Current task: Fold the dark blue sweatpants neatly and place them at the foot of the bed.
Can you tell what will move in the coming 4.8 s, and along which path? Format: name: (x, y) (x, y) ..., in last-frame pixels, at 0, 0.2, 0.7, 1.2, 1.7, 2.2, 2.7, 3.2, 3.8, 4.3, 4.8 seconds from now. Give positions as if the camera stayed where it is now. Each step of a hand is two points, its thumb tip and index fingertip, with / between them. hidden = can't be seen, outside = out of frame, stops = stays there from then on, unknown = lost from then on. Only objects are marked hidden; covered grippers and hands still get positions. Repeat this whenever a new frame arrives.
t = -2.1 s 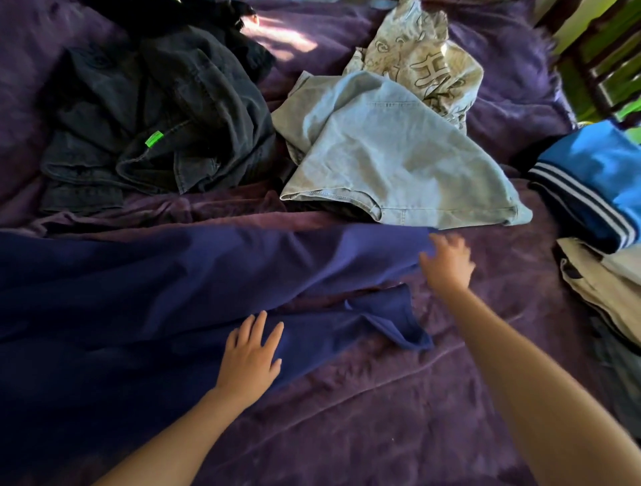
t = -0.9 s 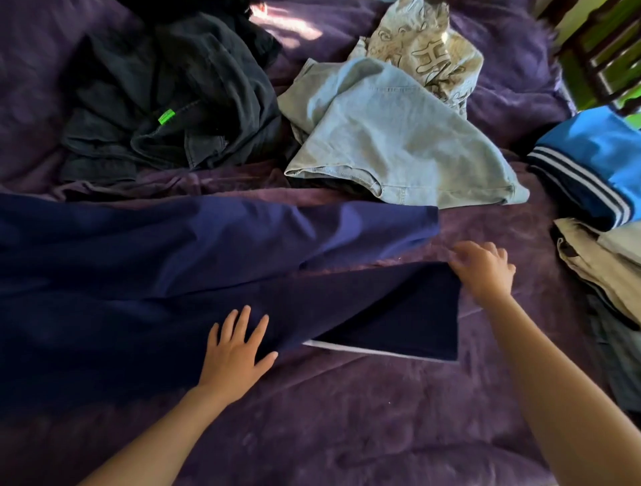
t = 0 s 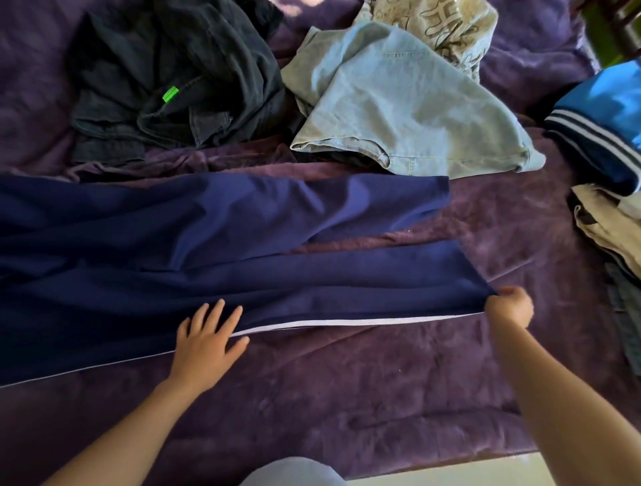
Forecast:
dark blue sweatpants with white stripes: (170, 266) (170, 265) (168, 271) (160, 283) (147, 279) (156, 272) (170, 310) (171, 326) (158, 321) (194, 318) (214, 315)
left hand: (245, 336)/(229, 326) (222, 387)/(215, 339) (137, 387)/(148, 382) (142, 406)/(145, 373) (64, 249)/(60, 223) (52, 193)/(61, 181) outside outside (209, 423)/(211, 383) (254, 441)/(257, 389) (270, 412)/(277, 357)
right hand: (499, 307)/(501, 295) (409, 316)/(411, 293) (380, 374)/(363, 347) (391, 389)/(373, 360) (247, 200)/(243, 180) (250, 200)/(253, 186) (284, 336)/(263, 301) (290, 426)/(274, 386) (301, 329)/(305, 318) (392, 347)/(391, 318) (389, 289)/(405, 267)

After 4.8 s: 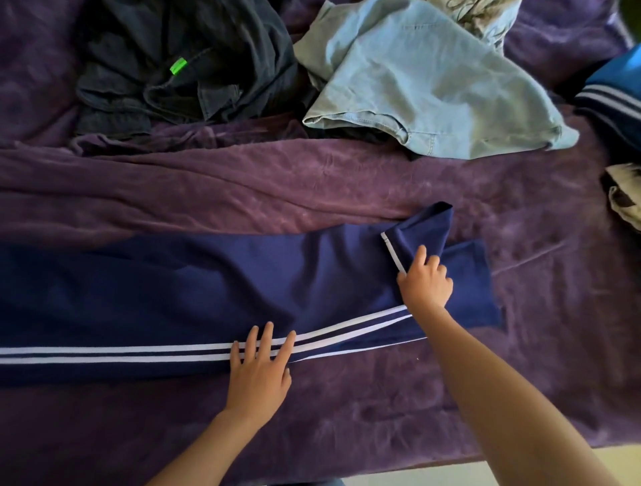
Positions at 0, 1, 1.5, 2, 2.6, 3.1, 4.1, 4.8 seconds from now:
dark blue sweatpants with white stripes: (220, 296) (244, 304) (232, 303) (224, 304) (212, 303) (75, 313) (85, 305) (95, 308)
left hand: (279, 399)/(287, 341) (280, 374)/(286, 354) (266, 384)/(265, 353) (266, 370)/(259, 365) (264, 384)/(262, 345) (105, 308)/(141, 314) (174, 370)/(173, 326) (185, 382)/(174, 336)
right hand: (407, 272)/(425, 250) (498, 327)/(509, 337) (373, 334)/(385, 318) (437, 313)/(487, 307) (441, 280)/(505, 262) (185, 356)/(182, 296) (266, 342)/(285, 311) (317, 357)/(300, 328)

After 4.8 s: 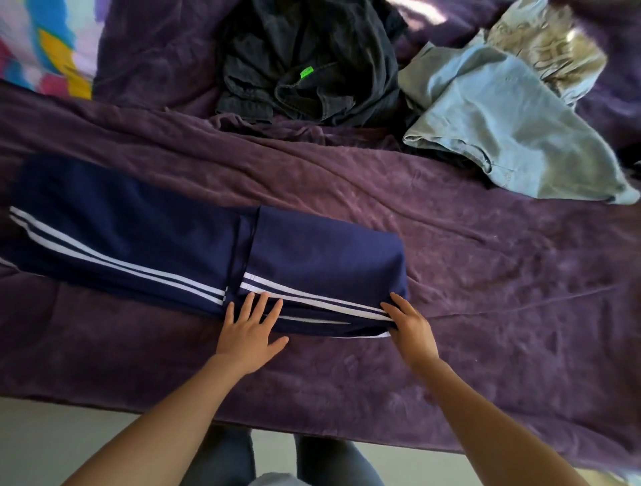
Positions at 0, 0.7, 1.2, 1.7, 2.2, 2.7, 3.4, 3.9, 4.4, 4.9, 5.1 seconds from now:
dark blue sweatpants with white stripes: (215, 256) (162, 223) (186, 236) (147, 230) (163, 233) (160, 227) (284, 254) (607, 366) outside outside outside
left hand: (287, 332)/(278, 292) (55, 265)/(49, 246) (106, 240)/(106, 241) outside (90, 284)/(103, 236) (75, 301)/(95, 252) (193, 248)/(223, 191) outside outside outside outside
right hand: (395, 336)/(383, 308) (87, 280)/(87, 264) (202, 284)/(214, 255) (119, 301)/(158, 262) (161, 331)/(174, 271) (179, 258)/(176, 225) (354, 324)/(358, 249) outside outside outside outside

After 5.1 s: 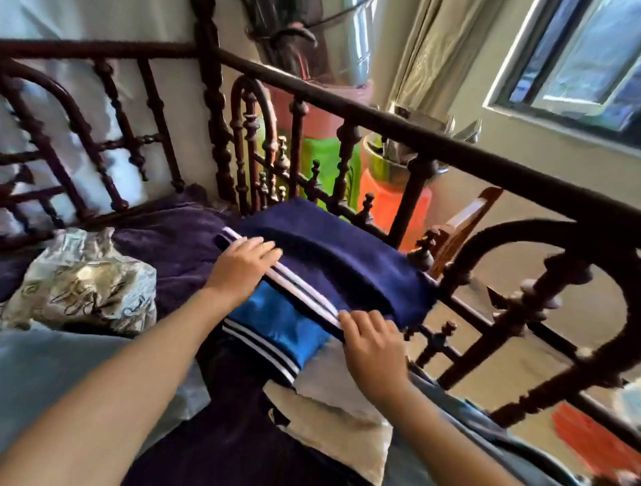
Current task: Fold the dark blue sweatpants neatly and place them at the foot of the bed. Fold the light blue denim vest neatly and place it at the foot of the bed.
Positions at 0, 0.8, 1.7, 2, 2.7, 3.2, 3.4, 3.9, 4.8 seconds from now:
dark blue sweatpants with white stripes: (335, 266) (299, 297) stops
light blue denim vest: (55, 376) (55, 376) (55, 376) (55, 376) (55, 376) (55, 376) (53, 418) outside outside
left hand: (266, 261)/(282, 244) outside/(158, 424) unknown
right hand: (351, 329)/(345, 314) (249, 405)/(262, 365) unknown

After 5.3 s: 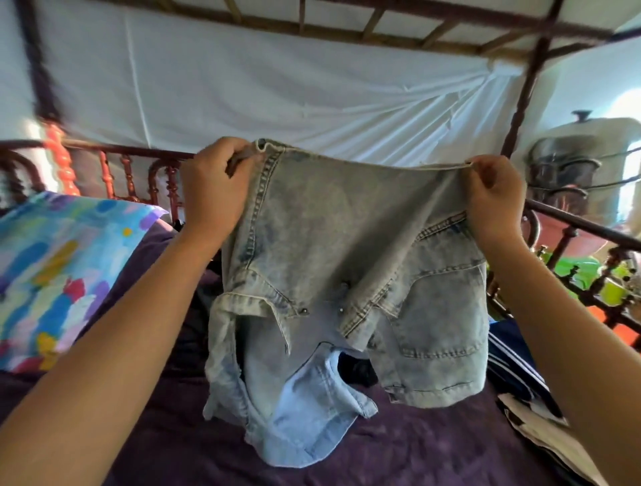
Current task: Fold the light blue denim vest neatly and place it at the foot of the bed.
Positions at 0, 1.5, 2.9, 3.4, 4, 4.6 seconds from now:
light blue denim vest: (346, 281) (324, 441) (316, 290) (303, 371) (297, 408) (299, 403)
left hand: (249, 153)/(246, 153) (306, 357)/(295, 363) (244, 128)/(236, 133) (299, 279)/(282, 267) outside/(184, 481) (223, 467)/(221, 468)
right hand: (470, 169)/(465, 159) (336, 345)/(335, 344) (483, 124)/(482, 130) (356, 275)/(357, 266) (361, 484)/(372, 480) (354, 482)/outside

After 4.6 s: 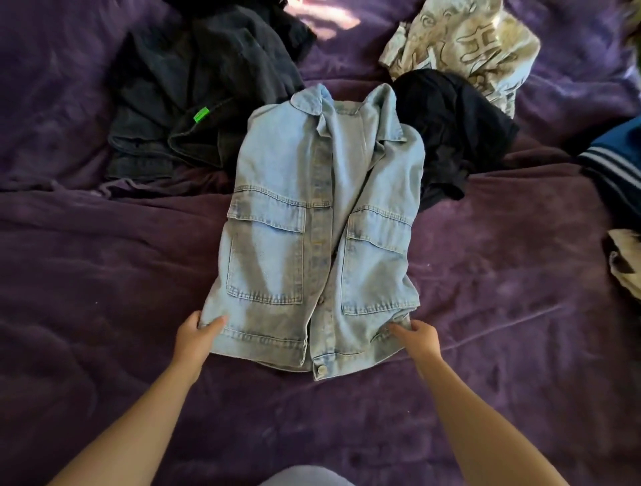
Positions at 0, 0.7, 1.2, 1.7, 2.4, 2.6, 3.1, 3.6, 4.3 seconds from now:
light blue denim vest: (320, 235) (332, 332) (321, 352) (320, 322) (315, 333) (326, 337) (325, 315) (310, 251) (331, 238)
left hand: (225, 317)/(222, 318) (175, 417)/(165, 422) (142, 460)/(137, 458) outside/(263, 468) (296, 465)/(293, 464) outside (227, 311)/(225, 319) (256, 206)/(255, 198) (305, 185)/(308, 169)
right hand: (386, 325)/(395, 334) (485, 430)/(496, 443) (507, 473)/(511, 463) (363, 455)/(375, 431) outside (360, 429)/(370, 445) (325, 262)/(321, 269) (308, 185)/(307, 176) (346, 175)/(342, 150)

